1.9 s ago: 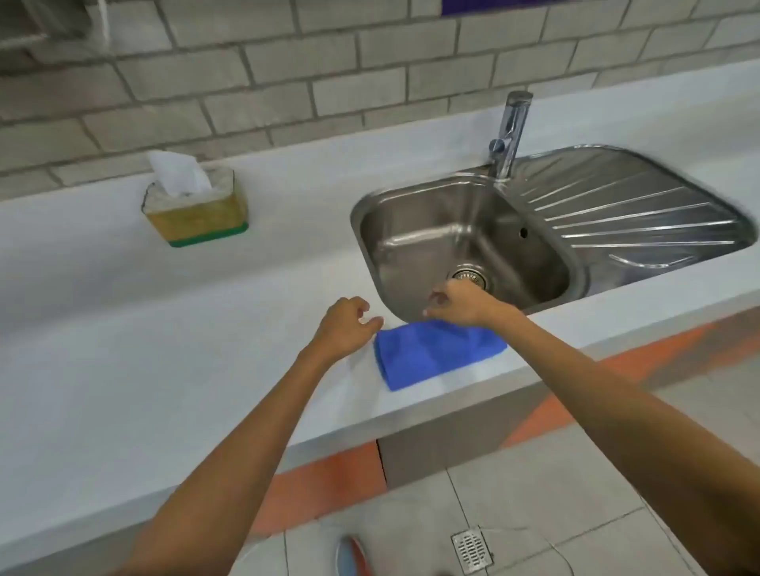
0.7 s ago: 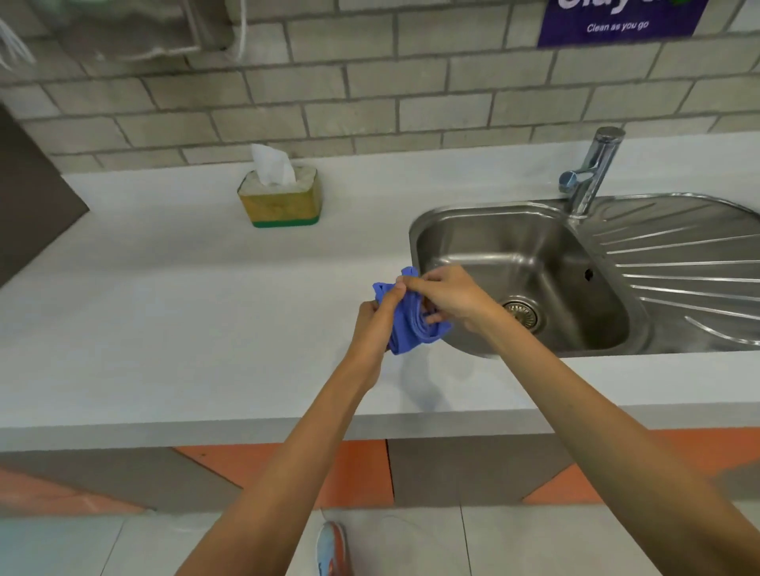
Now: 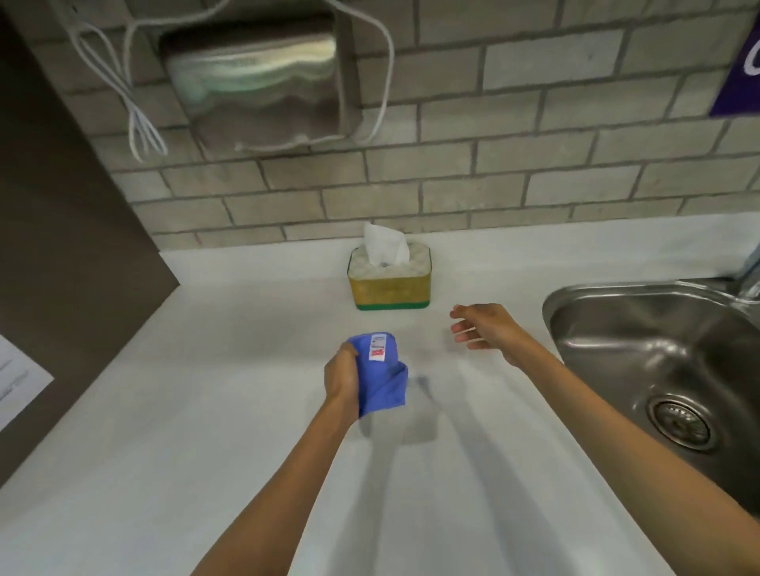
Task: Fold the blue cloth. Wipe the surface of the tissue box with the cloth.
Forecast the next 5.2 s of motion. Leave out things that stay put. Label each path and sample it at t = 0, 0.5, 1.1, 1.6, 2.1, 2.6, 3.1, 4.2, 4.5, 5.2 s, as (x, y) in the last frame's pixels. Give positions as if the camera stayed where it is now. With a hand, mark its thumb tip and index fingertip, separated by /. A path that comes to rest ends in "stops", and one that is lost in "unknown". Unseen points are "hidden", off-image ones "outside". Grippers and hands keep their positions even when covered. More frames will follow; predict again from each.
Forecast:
blue cloth: (380, 374) (341, 308) (352, 330) (350, 418) (351, 440) (319, 408) (322, 353) (396, 320) (390, 329) (416, 327)
yellow and green tissue box: (391, 277) (391, 277) (394, 291) (404, 356) (406, 370) (407, 359) (413, 337) (421, 336) (420, 338) (414, 335)
left hand: (360, 353)/(372, 354) (336, 270)/(345, 288) (344, 291)/(357, 307) (335, 358)/(356, 376) (330, 376)/(357, 389) (308, 397)/(326, 389) (334, 349)/(324, 346) (427, 318)/(383, 315) (409, 333)/(380, 324) (432, 338)/(422, 319)
right hand: (453, 307)/(449, 318) (431, 268)/(429, 276) (439, 296)/(427, 292) (455, 371)/(460, 360) (446, 393)/(449, 303) (438, 374)/(431, 296) (443, 316)/(442, 295) (445, 314)/(446, 301) stops

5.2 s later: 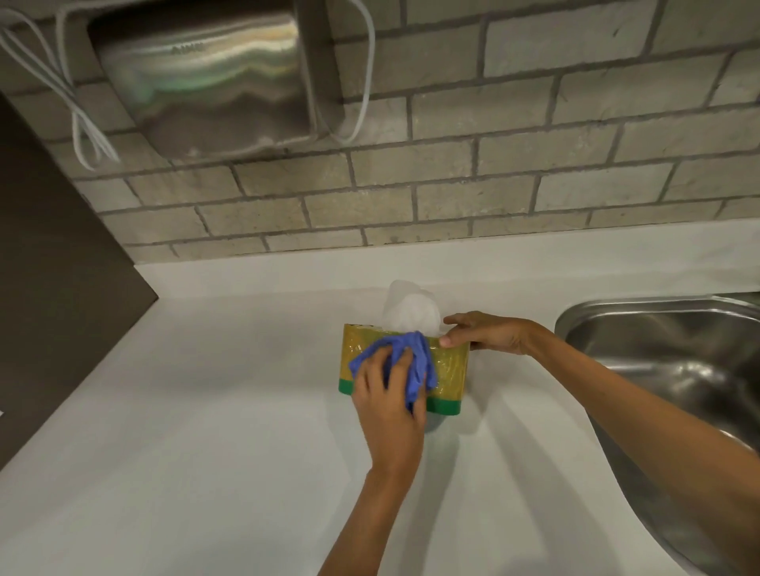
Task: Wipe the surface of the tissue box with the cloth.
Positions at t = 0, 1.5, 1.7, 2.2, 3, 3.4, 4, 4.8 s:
blue cloth: (401, 362) (371, 359) (383, 366) (385, 409) (385, 413) (371, 412) (376, 421) (390, 344)
yellow and green tissue box: (403, 366) (412, 364) (409, 360) (414, 364) (441, 377) (444, 384) (440, 378) (444, 351)
left hand: (421, 376)/(410, 352) (378, 365)/(365, 350) (395, 369)/(381, 354) (381, 396)/(373, 389) (378, 376)/(387, 389) (368, 383)/(373, 390) (372, 396)/(380, 394) (393, 332)/(392, 336)
right hand: (437, 346)/(446, 323) (439, 348)/(455, 315) (433, 345)/(453, 312) (426, 370)/(456, 298) (456, 361)/(480, 334) (471, 412)/(504, 318) (460, 425)/(481, 317) (485, 329)/(477, 331)

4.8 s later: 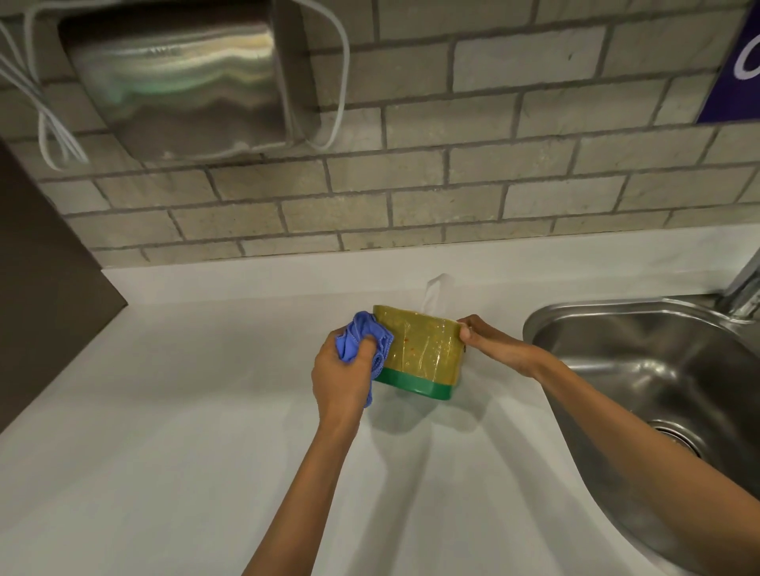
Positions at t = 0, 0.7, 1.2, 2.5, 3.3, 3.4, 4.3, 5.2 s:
blue cloth: (365, 344) (392, 342) (396, 340) (377, 357) (343, 386) (338, 388) (338, 399) (405, 367)
yellow and green tissue box: (416, 350) (420, 342) (421, 339) (413, 353) (413, 367) stops
left hand: (368, 333)/(366, 337) (401, 359)/(385, 319) (419, 366)/(411, 328) (378, 371)/(363, 333) (337, 375)/(343, 368) (330, 375)/(335, 369) (326, 370)/(333, 367) (426, 399)/(427, 356)
right hand: (454, 328)/(449, 332) (440, 319)/(446, 326) (441, 316)/(444, 323) (443, 327)/(439, 335) (453, 396)/(453, 376) (453, 414)/(459, 384) (444, 355)/(447, 343) (447, 343)/(445, 356)

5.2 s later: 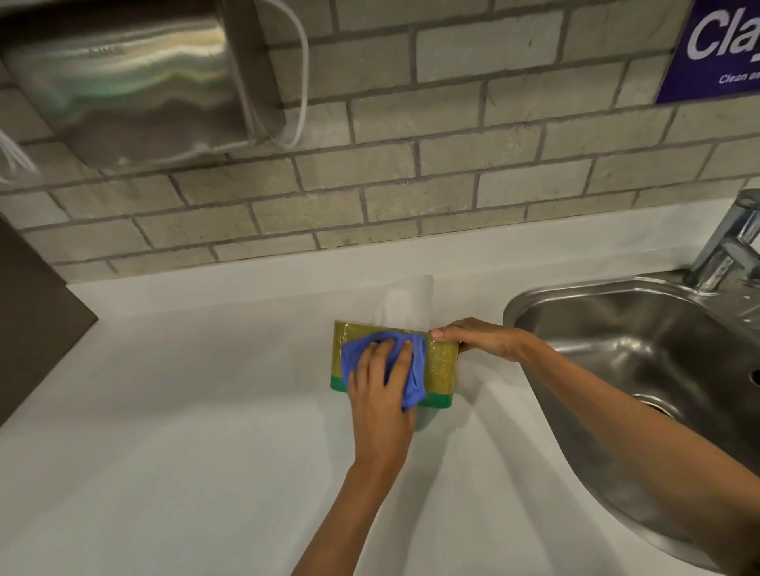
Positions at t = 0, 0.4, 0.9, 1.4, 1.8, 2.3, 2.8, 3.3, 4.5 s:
blue cloth: (386, 362) (388, 365) (411, 375) (408, 390) (408, 393) (383, 365) (376, 382) (371, 424) (341, 402)
yellow and green tissue box: (395, 362) (394, 361) (396, 358) (393, 358) (391, 355) (387, 357) (386, 357) (390, 354) (409, 370)
left hand: (409, 393)/(407, 350) (404, 398)/(410, 354) (424, 405)/(433, 363) (410, 428)/(430, 378) (420, 427)/(436, 379) (402, 386)/(404, 347) (393, 403)/(390, 362) (368, 415)/(367, 409) (341, 393)/(342, 388)
right hand: (427, 335)/(426, 349) (426, 334)/(425, 346) (428, 333)/(429, 348) (425, 331)/(422, 341) (423, 327)/(417, 337) (419, 330)/(419, 344) (412, 339)/(419, 338) (397, 385)/(441, 314) (434, 421)/(440, 311)

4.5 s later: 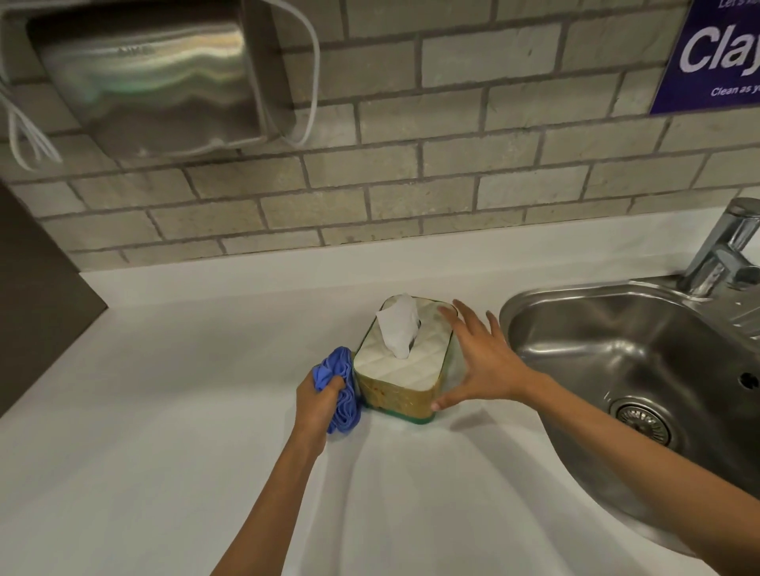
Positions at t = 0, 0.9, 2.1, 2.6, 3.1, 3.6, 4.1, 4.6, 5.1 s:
blue cloth: (340, 390) (359, 337) (411, 331) (417, 343) (422, 335) (391, 324) (378, 338) (385, 323) (384, 319)
yellow and green tissue box: (406, 359) (411, 331) (416, 322) (414, 322) (413, 321) (414, 329) (409, 334) stops
left hand: (341, 381)/(341, 376) (355, 334)/(360, 319) (432, 374)/(432, 328) (425, 371)/(437, 341) (437, 382)/(439, 343) (413, 324)/(379, 300) (393, 363)/(377, 321) (400, 338)/(380, 299) (402, 329)/(380, 297)
right hand: (428, 407)/(438, 305) (439, 309)/(437, 318) (442, 293)/(433, 307) (441, 299)/(431, 309) (438, 297)/(428, 306) (435, 303)/(425, 307) (431, 309)/(423, 308) stops

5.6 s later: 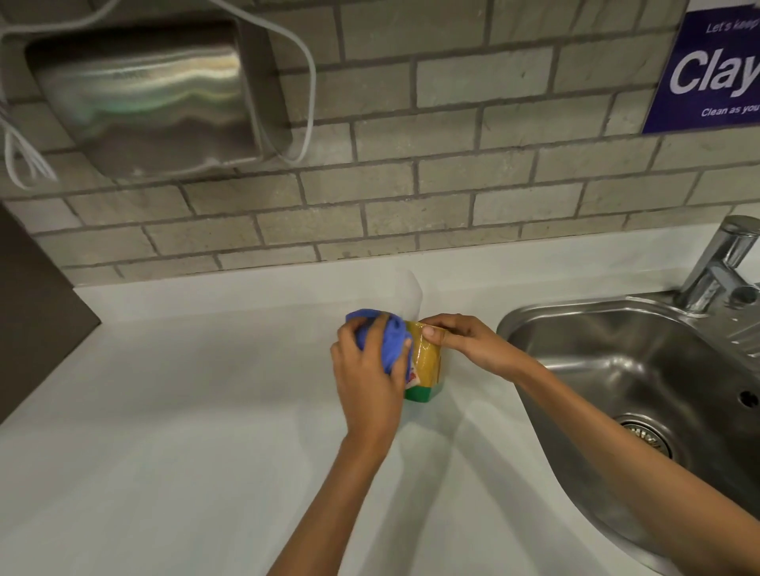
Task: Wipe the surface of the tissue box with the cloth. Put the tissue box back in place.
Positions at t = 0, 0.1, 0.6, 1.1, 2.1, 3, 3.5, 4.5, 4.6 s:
blue cloth: (382, 338) (397, 347) (350, 408) (328, 440) (412, 533) (494, 530) (607, 506) outside outside
yellow and green tissue box: (399, 356) (396, 356) (389, 368) (384, 369) stops
left hand: (405, 342)/(382, 317) (427, 360)/(407, 330) (353, 383)/(340, 373) (327, 409)/(327, 408) (420, 506)/(439, 483) (479, 431)/(490, 462) (533, 447)/(562, 456) (480, 498)/(473, 499) (429, 475)/(433, 477)
right hand: (420, 330)/(411, 330) (420, 331)/(411, 331) (394, 366)/(392, 345) (371, 413)/(379, 373) outside/(418, 490) (547, 530)/(497, 531) (677, 507)/(643, 472) (617, 471)/(614, 451) (562, 424)/(556, 409)

